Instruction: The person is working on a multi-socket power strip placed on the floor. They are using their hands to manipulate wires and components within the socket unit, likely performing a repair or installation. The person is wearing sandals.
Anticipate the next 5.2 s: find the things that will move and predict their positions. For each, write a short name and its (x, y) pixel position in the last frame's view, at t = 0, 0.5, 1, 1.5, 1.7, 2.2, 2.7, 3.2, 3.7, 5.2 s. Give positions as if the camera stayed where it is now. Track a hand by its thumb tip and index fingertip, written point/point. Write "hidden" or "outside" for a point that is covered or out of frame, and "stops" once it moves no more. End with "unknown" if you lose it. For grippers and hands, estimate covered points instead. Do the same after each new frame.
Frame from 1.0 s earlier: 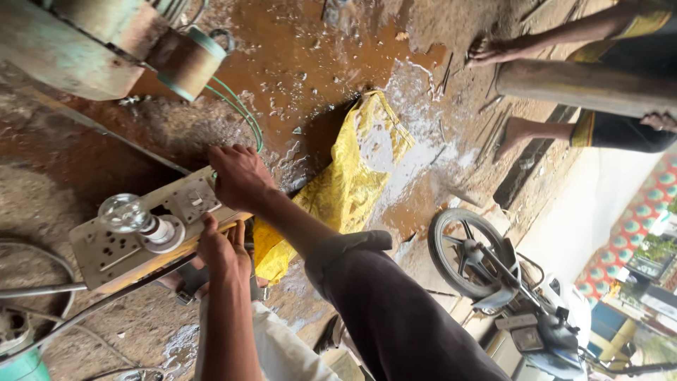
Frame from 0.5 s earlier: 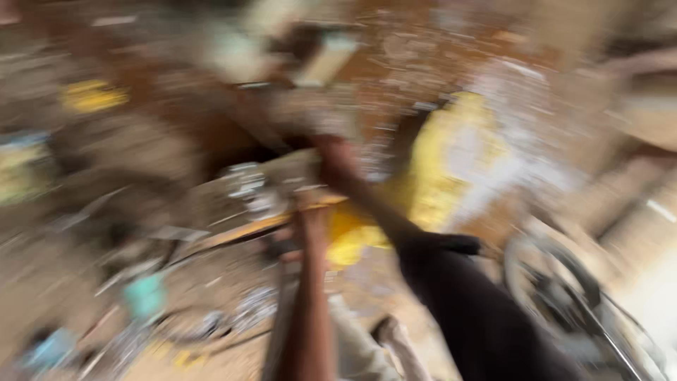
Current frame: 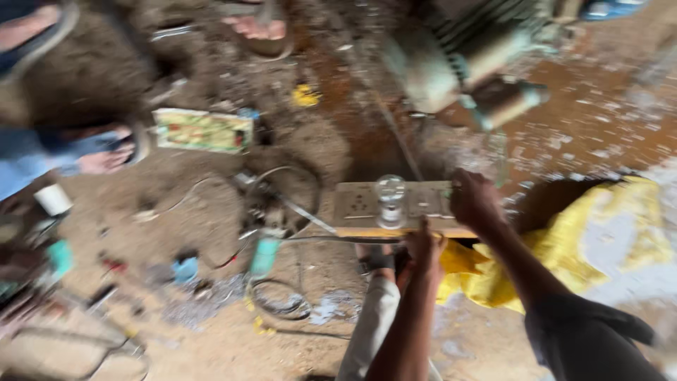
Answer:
power strip board with light bulb: (405, 208) (388, 214) (389, 215) (387, 215) stops
green motor wires: (499, 159) (490, 163) (492, 162) (489, 161) (487, 159) (486, 158) stops
left hand: (401, 221)/(401, 226) (413, 219)/(412, 224) (416, 220)/(410, 226) (414, 220)/(410, 225) (413, 219)/(411, 225) (414, 219)/(411, 226) (413, 218)/(412, 226) stops
right hand: (456, 190)/(455, 180) (446, 188)/(445, 185) stops

